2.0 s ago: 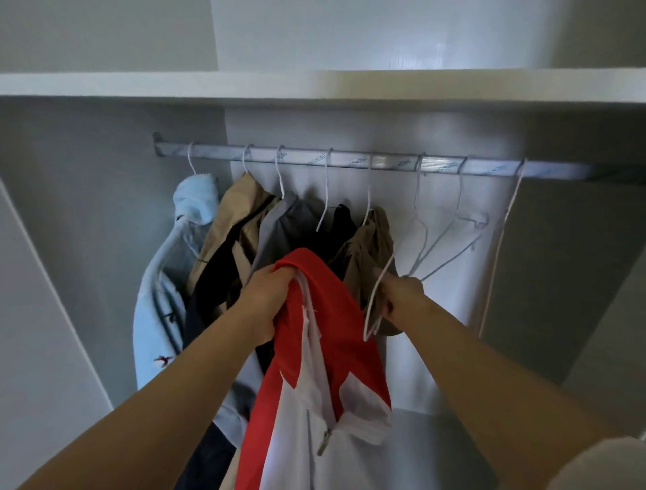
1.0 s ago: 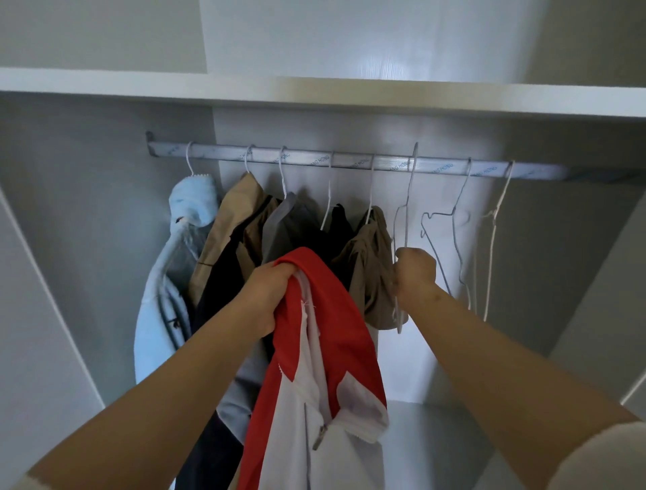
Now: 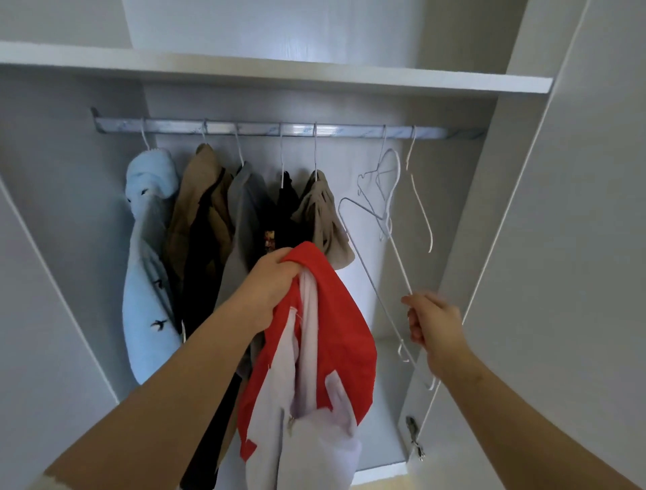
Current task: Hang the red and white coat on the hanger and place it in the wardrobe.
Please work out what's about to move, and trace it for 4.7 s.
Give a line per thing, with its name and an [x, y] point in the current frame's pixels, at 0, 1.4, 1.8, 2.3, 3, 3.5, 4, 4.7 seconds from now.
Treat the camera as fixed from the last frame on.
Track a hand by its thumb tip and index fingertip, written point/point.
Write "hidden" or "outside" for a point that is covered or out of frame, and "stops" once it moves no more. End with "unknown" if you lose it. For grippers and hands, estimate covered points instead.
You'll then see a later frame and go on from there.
red and white coat: [308, 364] outside [324, 485] [273, 482] outside outside [335, 483] outside
white hanger: [386, 263] [445, 409] [462, 390] [475, 430] [452, 428] [496, 398] [466, 283] [298, 336]
left hand: [302, 264]/[315, 259] [301, 340]/[299, 342] [266, 344]/[275, 353] [249, 284]/[245, 291] [411, 415]/[429, 402] [417, 336]/[380, 330] [384, 251]/[372, 262] [177, 337]/[182, 335]
right hand: [403, 302]/[405, 307] [439, 362]/[436, 392] [474, 347]/[485, 385] [471, 380]/[502, 433] [425, 386]/[443, 420] [502, 326]/[509, 327] [401, 437]/[406, 393] [486, 352]/[441, 362]

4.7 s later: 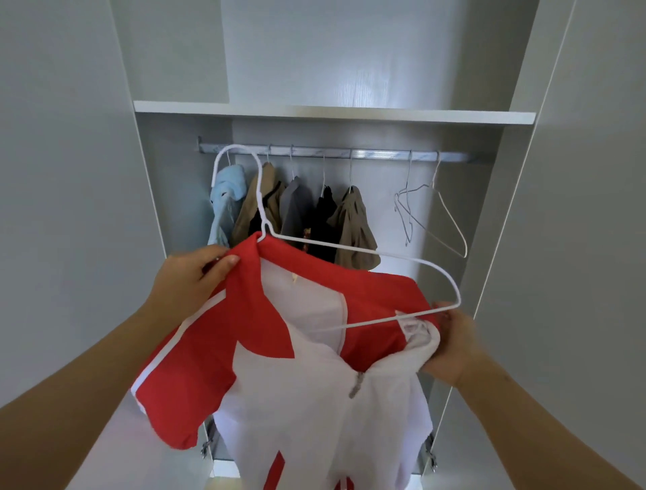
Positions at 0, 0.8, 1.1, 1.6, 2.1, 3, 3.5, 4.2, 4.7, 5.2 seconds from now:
red and white coat: [298, 369] [324, 389] [327, 383] [317, 377] [322, 381] [325, 387] [331, 387] [329, 392] [361, 392] [363, 376]
white hanger: [298, 273] [336, 311] [321, 271] [315, 290] [305, 297] [310, 311] [312, 286] [339, 291] [376, 290] [392, 285]
left hand: [230, 255]/[233, 258] [326, 270]/[334, 278] [288, 234]/[293, 257] [289, 251]/[287, 278] [277, 262]/[282, 277] [299, 275]/[297, 278] [310, 259]/[308, 260] [348, 268]/[344, 269] [317, 291]/[321, 283] [321, 258]/[324, 258]
right hand: [421, 298]/[391, 304] [410, 311]/[408, 329] [387, 371]/[389, 339] [412, 332]/[407, 329] [443, 273]/[394, 316] [421, 319]/[434, 304] [381, 331]/[369, 332] [367, 295]/[386, 322] [423, 269]/[422, 306] [415, 296]/[422, 294]

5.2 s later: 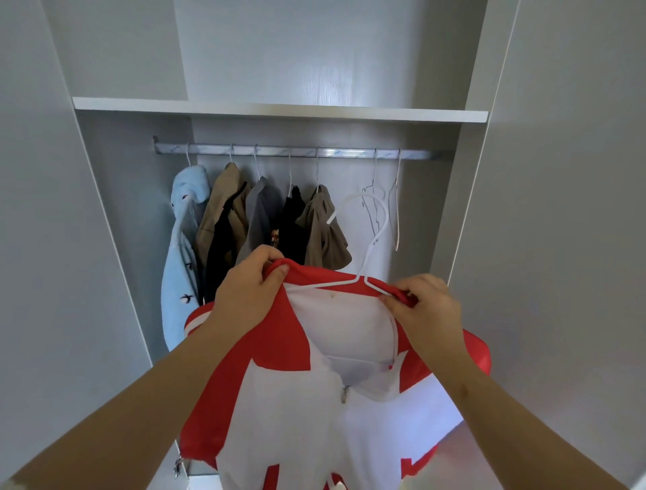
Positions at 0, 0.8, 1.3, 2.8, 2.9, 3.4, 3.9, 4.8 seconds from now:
red and white coat: [333, 379] [353, 397] [393, 358] [336, 217] [337, 216] [330, 234] [320, 241] [329, 267]
white hanger: [358, 285] [375, 318] [384, 285] [345, 170] [341, 169] [338, 184] stops
left hand: [285, 260]/[289, 260] [310, 306]/[315, 296] [337, 257]/[340, 261] [327, 194]/[331, 188] [325, 194]/[329, 190] [318, 196]/[321, 192] [311, 214]/[316, 198] [335, 352]/[340, 340]
right hand: [382, 294]/[388, 292] [367, 320]/[373, 314] [380, 285]/[378, 281] [345, 178]/[341, 169] [342, 176]/[336, 167] [335, 192]/[345, 184] [323, 217]/[330, 205] [348, 366]/[348, 358]

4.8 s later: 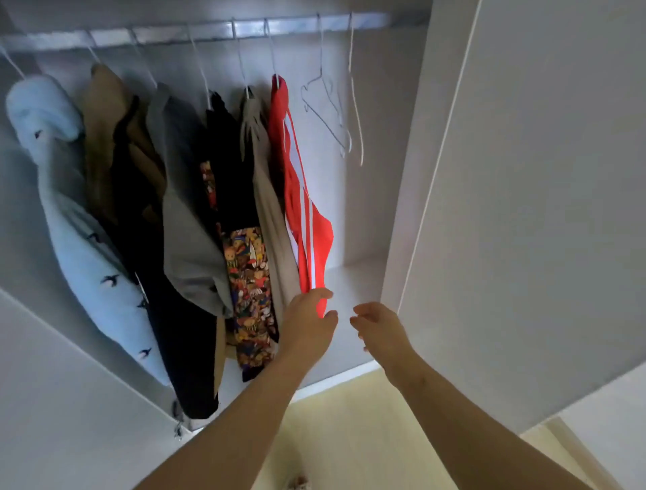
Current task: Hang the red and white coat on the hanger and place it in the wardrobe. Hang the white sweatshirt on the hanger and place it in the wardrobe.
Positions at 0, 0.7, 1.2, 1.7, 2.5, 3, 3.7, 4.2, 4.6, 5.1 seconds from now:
left hand: [333, 305]/[335, 289] outside unknown
right hand: [353, 317]/[349, 307] outside unknown

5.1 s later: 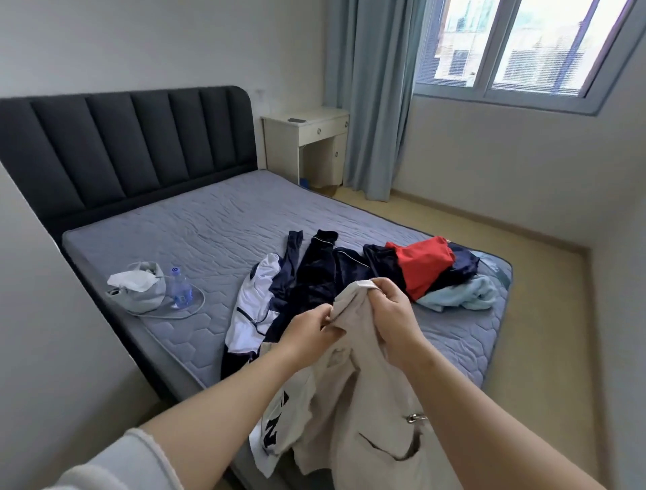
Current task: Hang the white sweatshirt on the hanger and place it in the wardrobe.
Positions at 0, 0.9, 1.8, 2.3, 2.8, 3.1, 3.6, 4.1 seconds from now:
white sweatshirt with dark lettering: [348, 394] [317, 373] [328, 378] [338, 380] [332, 392] [336, 396] [328, 389] [216, 350]
left hand: [345, 327]/[342, 325] [299, 310]/[272, 277] [304, 337]/[323, 311] [298, 288]/[303, 289] [339, 312]/[337, 294] [321, 339]/[321, 330] [329, 283]/[320, 277] [120, 217]/[113, 208]
right hand: [366, 289]/[356, 289] [335, 308]/[331, 320] [354, 293]/[347, 288] [366, 299]/[367, 293] [337, 306]/[338, 297] [361, 289]/[363, 296] [325, 307]/[322, 290] [157, 217]/[140, 235]

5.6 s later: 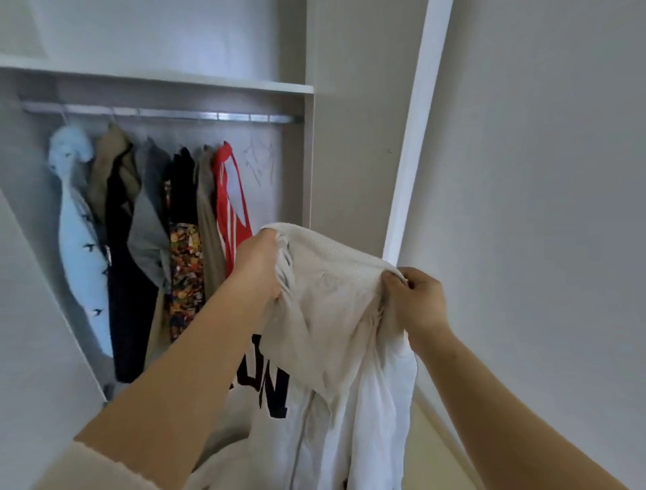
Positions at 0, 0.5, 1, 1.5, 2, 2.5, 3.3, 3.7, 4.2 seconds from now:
white sweatshirt with dark lettering: [323, 359] [242, 273] [203, 207] [200, 200] [200, 193] [190, 207] [203, 251] [204, 257] [203, 248]
pale blue notched hanger: [250, 162] [250, 162] [250, 162] [250, 162] [250, 159] [239, 166] [275, 242] [266, 249] [239, 256]
right hand: [388, 272]/[379, 277] [275, 216]/[271, 218] [239, 185]/[233, 182] [246, 162]/[247, 157] [248, 159]/[244, 161] [233, 163]/[230, 167] [281, 220]/[280, 228] [268, 231]/[272, 230] [226, 227]/[222, 228]

